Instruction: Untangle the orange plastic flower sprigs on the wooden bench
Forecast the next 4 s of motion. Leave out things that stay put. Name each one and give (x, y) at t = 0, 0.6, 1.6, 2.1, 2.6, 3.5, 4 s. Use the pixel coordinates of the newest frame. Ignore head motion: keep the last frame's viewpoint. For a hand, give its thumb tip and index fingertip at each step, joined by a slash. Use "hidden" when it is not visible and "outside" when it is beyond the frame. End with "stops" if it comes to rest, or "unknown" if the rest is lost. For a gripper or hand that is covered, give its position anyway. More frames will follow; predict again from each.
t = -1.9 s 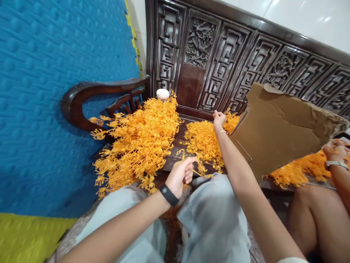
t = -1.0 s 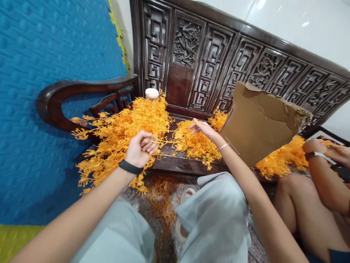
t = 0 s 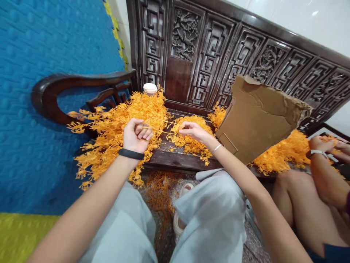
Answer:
orange plastic flower sprig: (163, 129) (166, 125) (181, 122) (183, 123) (171, 147) (155, 138) (166, 139)
left hand: (145, 120)/(135, 133) (149, 122)/(138, 134) (183, 130)/(175, 137) (183, 128)/(177, 137) (178, 151)/(164, 161) (143, 138)/(132, 152) (162, 137)/(152, 150)
right hand: (179, 132)/(181, 131) (182, 117)/(183, 117) (192, 108)/(191, 108) (196, 108)/(197, 108) (207, 108)/(209, 111) (179, 130)/(176, 137) (177, 131)/(175, 135)

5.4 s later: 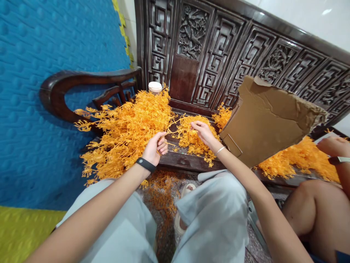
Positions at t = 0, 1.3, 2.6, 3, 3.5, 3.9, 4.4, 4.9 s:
orange plastic flower sprig: (173, 133) (183, 143) (165, 120) (174, 121) (176, 124) (183, 129) (170, 140) (166, 129)
left hand: (166, 132)/(158, 145) (188, 138)/(181, 149) (155, 121)/(148, 135) (165, 123)/(158, 135) (167, 123)/(159, 135) (181, 132)/(172, 144) (170, 132)/(160, 146) (161, 123)/(169, 133)
right hand: (191, 124)/(192, 126) (212, 104)/(209, 106) (186, 119)/(185, 119) (189, 122)/(189, 124) (196, 119)/(198, 122) (201, 112)/(202, 117) (213, 111)/(214, 113) (200, 109)/(201, 107)

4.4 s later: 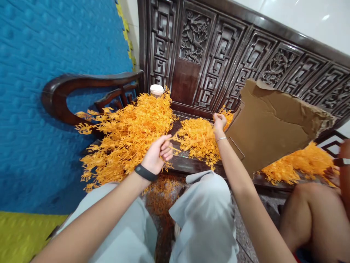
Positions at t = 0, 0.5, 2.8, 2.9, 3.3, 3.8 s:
orange plastic flower sprig: (172, 143) (168, 133) hidden hidden hidden hidden
orange plastic flower sprig: hidden hidden hidden (139, 96) (142, 79) (135, 55)
left hand: (172, 135)/(162, 150) (163, 126)/(171, 136) unknown
right hand: (215, 113)/(216, 116) (202, 111)/(203, 109) (142, 97)/(140, 92) (144, 87)/(140, 85) (146, 65)/(141, 63) (138, 30)/(132, 24)

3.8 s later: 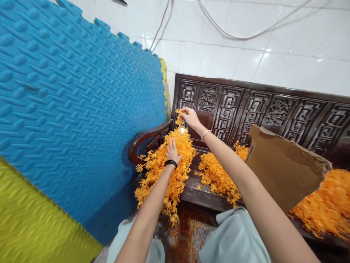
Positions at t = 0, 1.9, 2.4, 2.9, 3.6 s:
orange plastic flower sprig: (179, 124) hidden hidden (178, 102) (161, 113)

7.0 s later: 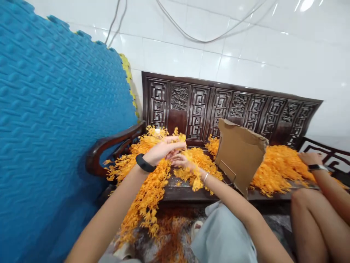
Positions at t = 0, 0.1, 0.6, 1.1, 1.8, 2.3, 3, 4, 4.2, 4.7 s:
orange plastic flower sprig: (185, 159) (191, 174) (178, 206) (189, 213) (185, 184) (186, 191) (192, 195) (183, 190) (177, 192) (175, 195)
left hand: (186, 144)/(182, 149) (193, 158)/(190, 159) (189, 195)/(187, 194) (193, 208)/(192, 208) (175, 186)/(171, 161) (176, 197)/(175, 177) (184, 223)/(180, 228) (182, 168)/(183, 165) (178, 157)/(183, 160) (188, 168)/(185, 165)
right hand: (170, 163)/(168, 157) (177, 163)/(175, 160) (183, 171)/(180, 168) (182, 186)/(181, 182) (185, 162)/(183, 158) (189, 161)/(187, 158) (195, 162)/(194, 160) (184, 167)/(179, 163) (185, 162)/(184, 159) (185, 163)/(186, 160)

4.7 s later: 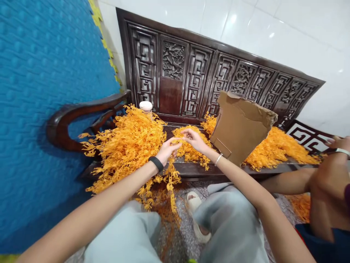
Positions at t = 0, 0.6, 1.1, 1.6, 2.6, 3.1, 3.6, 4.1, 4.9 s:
orange plastic flower sprig: (170, 172) (166, 161) (170, 168) (170, 171) (172, 173) (172, 176) (171, 172) (174, 168) (171, 174)
left hand: (185, 144)/(181, 142) (176, 133)/(175, 134) (183, 144)/(181, 146) (183, 147)/(181, 150) (194, 160)/(191, 163) (189, 168)/(190, 169) (185, 154)/(186, 158) (189, 149)/(187, 154) (186, 157)/(182, 163)
right hand: (181, 139)/(182, 136) (177, 130)/(179, 130) (200, 127)/(201, 126) (200, 140)/(200, 137) (183, 144)/(185, 138) (186, 143)/(187, 136) (190, 138)/(187, 143) (191, 145)/(193, 144) unknown

